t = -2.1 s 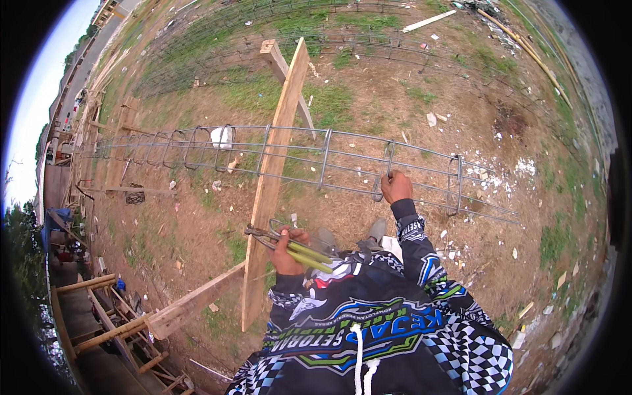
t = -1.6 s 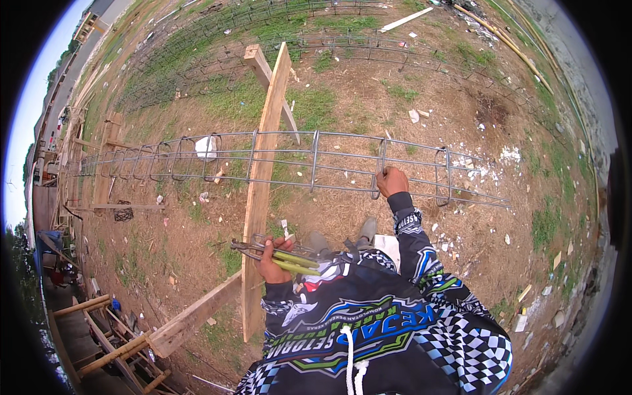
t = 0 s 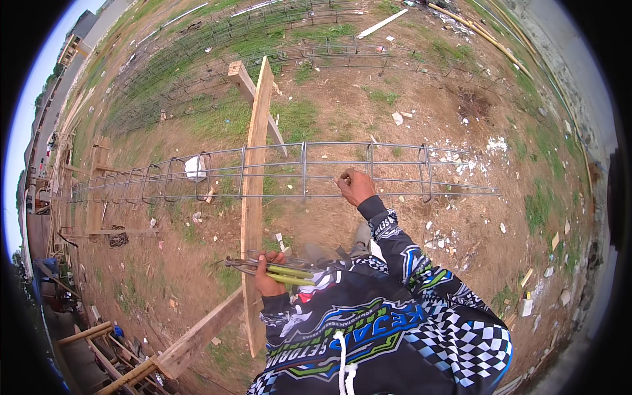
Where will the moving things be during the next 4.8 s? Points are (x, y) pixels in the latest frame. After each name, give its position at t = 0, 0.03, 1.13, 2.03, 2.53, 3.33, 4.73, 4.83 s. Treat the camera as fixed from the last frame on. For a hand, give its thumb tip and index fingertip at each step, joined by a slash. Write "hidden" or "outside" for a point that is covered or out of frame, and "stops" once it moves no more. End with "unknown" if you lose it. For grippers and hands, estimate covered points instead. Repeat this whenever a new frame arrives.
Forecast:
green-handled pliers: (269, 270) (267, 271) (259, 285) (262, 275) (260, 272) (270, 264) (266, 226) (262, 226)
rectangular steel stirrup: (269, 257) (267, 259) (257, 273) (260, 263) (262, 261) (256, 255) (220, 293) (193, 311)
rectangular steel stirrup: (371, 166) (371, 166) (371, 166) (359, 166) stops
left hand: (258, 257)/(261, 252) (258, 258)/(261, 253) (248, 272)/(251, 268) (249, 261)/(253, 257) (249, 260)/(254, 254) (257, 252)/(264, 247) (237, 301)/(248, 304) (211, 330)/(223, 326)
right hand: (337, 180)/(344, 179) (329, 182)/(337, 180) (319, 164)/(328, 160) (361, 167)/(364, 167) (425, 171)/(431, 167) (297, 254)/(294, 236) (272, 238)/(270, 227) (267, 236)/(265, 223)

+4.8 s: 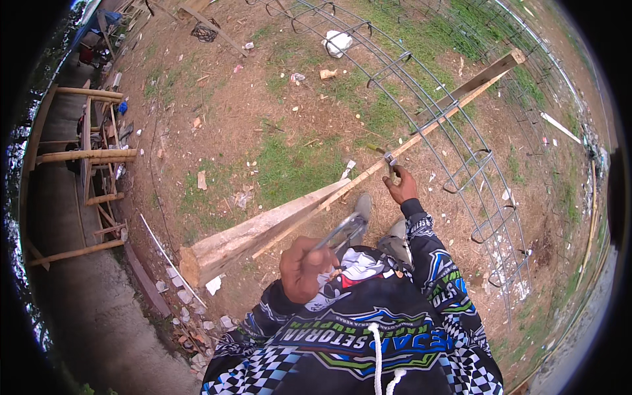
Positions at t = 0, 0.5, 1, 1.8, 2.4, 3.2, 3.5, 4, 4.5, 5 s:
rectangular steel stirrup: (341, 233) (250, 227) (291, 228) (291, 228) (291, 228) (291, 228) hidden hidden hidden hidden
left hand: (312, 256)/(321, 255) (193, 262)/(203, 251) (306, 234)/(315, 233) (385, 132)/(405, 125) (384, 134)/(403, 137) (403, 134)/(420, 136) (409, 129)/(426, 132) (400, 111)/(414, 103) (379, 95)/(392, 90) (363, 90)/(377, 85)
right hand: (386, 179)/(394, 168) (387, 201)/(389, 196) (360, 181)/(360, 179) (438, 269)/(435, 268) (481, 260)/(468, 250) (421, 244)/(417, 242) (433, 255)/(426, 256) (441, 261)/(433, 261) (429, 260)/(421, 262) (434, 261)/(425, 264)

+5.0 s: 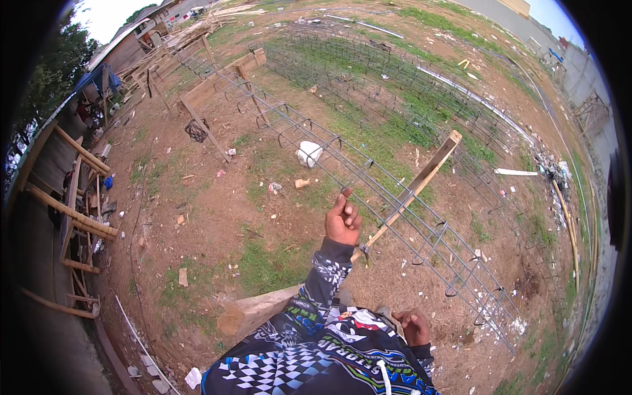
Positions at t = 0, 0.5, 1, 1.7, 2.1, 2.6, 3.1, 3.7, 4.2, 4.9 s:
left hand: (341, 196)/(351, 191) (329, 188)/(336, 180) (364, 178)/(374, 172) (494, 315)/(493, 316) (474, 321)/(471, 318) (473, 310)/(471, 304) (481, 313)/(480, 310) (482, 314)/(480, 313) (482, 320)/(470, 319) (476, 322)/(466, 321)
right hand: (415, 317)/(409, 321) (411, 315)/(405, 325) (425, 329)/(413, 324) (480, 332)/(475, 328) (467, 341)/(463, 335) (462, 328)/(461, 323) (464, 327)/(459, 325) (463, 326)/(459, 323) (467, 326)/(463, 322) (484, 325)/(485, 323)

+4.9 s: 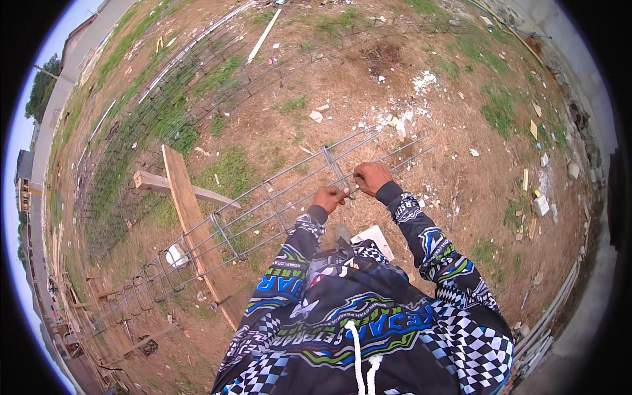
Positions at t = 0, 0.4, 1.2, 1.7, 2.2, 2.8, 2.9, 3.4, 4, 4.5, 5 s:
green-handled pliers: (222, 302) (222, 302) (222, 302) (222, 302) (222, 302) (230, 297) (215, 302) (288, 177) (380, 201) (381, 201) (372, 209)
left hand: (349, 191)/(344, 201) (352, 197)/(348, 204) (352, 191)/(346, 199) (357, 192)/(351, 198) (348, 187)/(341, 186) (216, 301)/(205, 303) (205, 303)/(193, 305) (271, 167)/(254, 152) (355, 184)/(348, 195) (354, 185)/(353, 191) (351, 185)/(347, 194)
right hand: (357, 182)/(358, 177) (357, 191)/(361, 179) (368, 217)/(366, 211) (371, 197)/(371, 197) (360, 228)/(362, 230) (309, 223)/(308, 214) (305, 239)/(302, 227) (306, 203)/(297, 168) (388, 215)/(375, 191) (392, 209)/(388, 198) (376, 218)/(377, 208)

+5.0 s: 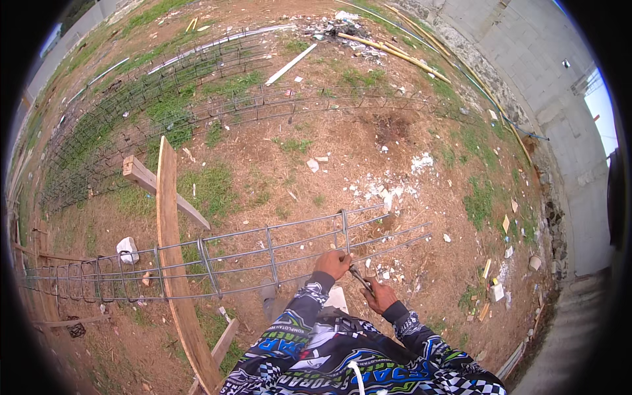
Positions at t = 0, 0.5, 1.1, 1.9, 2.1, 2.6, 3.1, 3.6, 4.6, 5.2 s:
green-handled pliers: (362, 281) (368, 293) (361, 287) (366, 301) (367, 289) (363, 295) (368, 280) (364, 286) (365, 283) (361, 300)
left hand: (352, 256)/(344, 262) (351, 258)/(342, 263) (352, 259)/(343, 263) (351, 261)/(343, 266) (351, 260)/(343, 266) (351, 258)/(342, 264) (349, 257)/(339, 263) (348, 257)/(339, 263) (349, 258)/(339, 264) (353, 282)/(346, 285)
right hand: (365, 291)/(368, 282) (361, 297)/(364, 291) (364, 293)/(363, 297) (371, 297)/(367, 304) (373, 305)/(382, 290) (370, 297)/(370, 301) (378, 295)/(385, 283) (370, 305)/(379, 289) (374, 300)/(380, 289) (367, 312)/(363, 316)

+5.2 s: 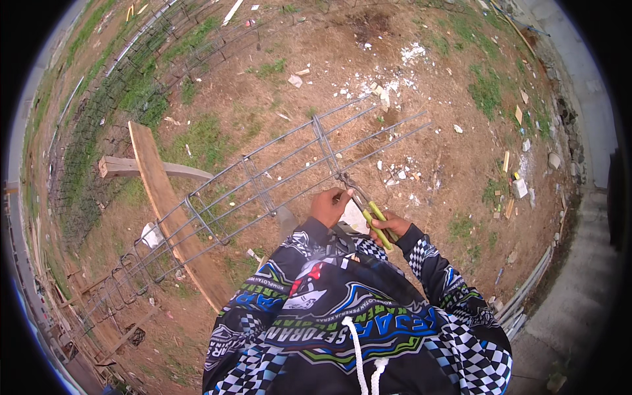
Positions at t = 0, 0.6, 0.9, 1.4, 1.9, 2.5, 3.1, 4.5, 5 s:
green-handled pliers: (364, 208) (358, 207) (361, 202) (362, 205) (359, 199) (365, 201) (368, 194) (385, 195) (268, 166)
left hand: (347, 190)/(342, 196) (345, 190)/(343, 199) (345, 187)/(349, 192) (361, 188)/(365, 191) (360, 209)/(358, 209) (342, 207)/(341, 206) (339, 211)/(340, 209) (290, 162)/(297, 162) (189, 212)/(195, 207)
right hand: (372, 222)/(370, 226) (358, 230)/(365, 229) (366, 223)/(383, 208) (372, 218)/(365, 226) (369, 228)/(365, 205) (374, 221)/(368, 202) (377, 218)/(377, 202) (373, 211)/(375, 200) (278, 183)/(281, 160)

